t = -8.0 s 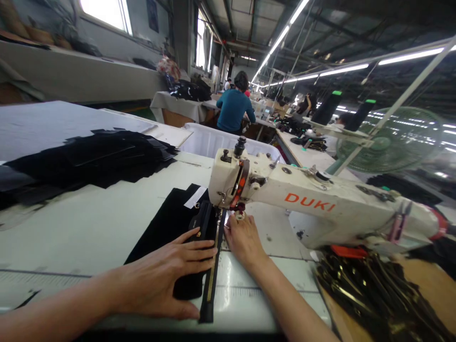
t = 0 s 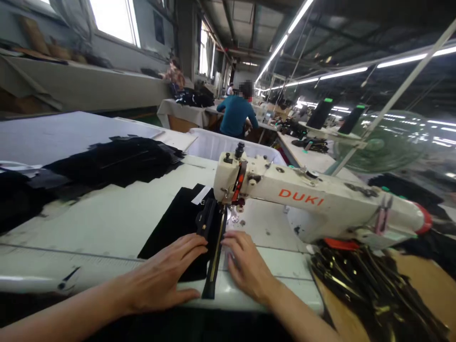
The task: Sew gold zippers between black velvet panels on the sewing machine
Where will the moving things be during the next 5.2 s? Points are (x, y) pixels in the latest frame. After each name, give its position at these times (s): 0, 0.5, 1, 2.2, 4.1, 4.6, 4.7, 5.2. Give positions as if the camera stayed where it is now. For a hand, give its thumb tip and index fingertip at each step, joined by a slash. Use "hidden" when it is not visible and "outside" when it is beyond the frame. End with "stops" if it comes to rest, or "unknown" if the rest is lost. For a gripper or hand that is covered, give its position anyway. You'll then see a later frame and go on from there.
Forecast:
black velvet panel with leather trim and white label: (184, 228) (186, 226) (182, 231) (194, 200) hidden hidden hidden (251, 242)
gold zipper on black tape: (216, 254) (216, 250) (216, 244) (221, 214) hidden hidden hidden (218, 242)
plain black velvet panel: hidden hidden hidden hidden (118, 156) (122, 155) (139, 190) (183, 238)
left hand: (190, 290)/(207, 252) (193, 278)/(216, 258) (197, 285)/(218, 256) (205, 249)/(221, 222) (122, 161)/(117, 158) (122, 159)/(126, 167) (151, 196)/(151, 203) (202, 249)/(210, 243)
right hand: (232, 260)/(220, 248) (203, 306)/(205, 277) (231, 239)/(216, 225) (229, 238)/(217, 226) unknown

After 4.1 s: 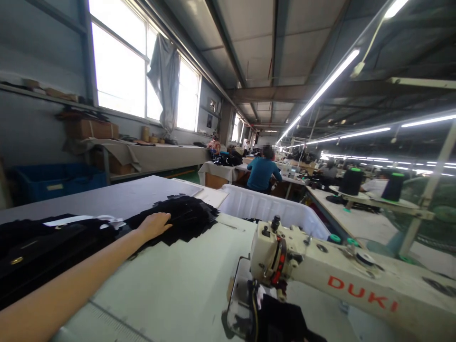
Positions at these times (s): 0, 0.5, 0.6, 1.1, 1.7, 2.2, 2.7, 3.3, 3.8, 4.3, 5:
black velvet panel with leather trim and white label: hidden hidden hidden outside outside outside outside outside (301, 341) (299, 325) outside
gold zipper on black tape: hidden hidden hidden outside outside outside (253, 339) (257, 333) (257, 333) (256, 319) outside
plain black velvet panel: (175, 217) (180, 218) (186, 252) (217, 326) (214, 325) (214, 319) (215, 315) (222, 310) (222, 309) (221, 297) outside
left hand: (176, 221)/(174, 218) (180, 222)/(180, 228) (194, 261)/(192, 268) outside outside/(256, 317) outside/(254, 318) outside/(256, 316) outside/(261, 305) outside/(261, 303) (244, 341)/(261, 300) outside

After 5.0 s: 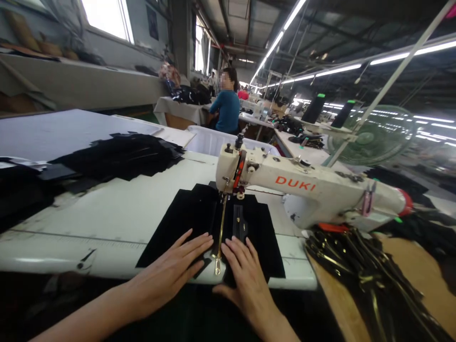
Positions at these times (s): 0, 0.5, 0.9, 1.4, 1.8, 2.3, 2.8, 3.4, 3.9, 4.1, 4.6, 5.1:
black velvet panel with leather trim and white label: (253, 235) (253, 233) (253, 233) (254, 234) (254, 233) (253, 236) (253, 225) (251, 212) (251, 207) stops
gold zipper on black tape: (222, 231) (224, 221) (223, 225) (223, 226) (222, 225) (221, 227) (222, 221) (224, 204) stops
plain black velvet panel: (182, 231) (187, 228) (184, 230) (183, 228) (183, 228) (181, 230) (185, 221) (195, 202) (196, 196) stops
left hand: (200, 265)/(215, 241) (196, 256)/(215, 238) (199, 268)/(220, 250) (197, 266)/(216, 247) (194, 270)/(220, 253) (192, 270)/(222, 258) (196, 253)/(221, 241) (201, 225)/(224, 218) (203, 218)/(223, 210) (205, 217)/(223, 209) (205, 215)/(221, 207) (208, 222)/(223, 210)
right hand: (215, 290)/(221, 244) (231, 253)/(219, 244) (224, 274)/(215, 254) (219, 256)/(213, 253) (218, 254)/(213, 251) (223, 255)/(215, 253) (222, 240)/(217, 243) (225, 221)/(219, 220) (225, 215)/(223, 204) (223, 215)/(219, 210) (226, 212)/(220, 208) (229, 220)/(231, 205)

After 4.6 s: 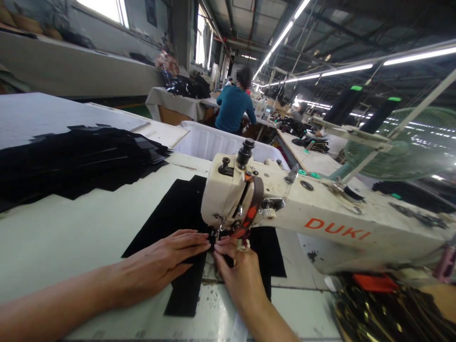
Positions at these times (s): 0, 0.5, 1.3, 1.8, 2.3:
black velvet panel with leather trim and white label: (256, 245) (258, 246) (257, 242) (257, 241) (257, 236)
left hand: (187, 260)/(212, 246) (191, 272)/(215, 252) (191, 269)/(216, 255) (186, 270)/(215, 254) (189, 254)/(216, 243)
right hand: (219, 252)/(210, 248) (223, 263)/(228, 239) (223, 229)/(222, 228) (227, 257)/(215, 250) (225, 248)/(213, 235)

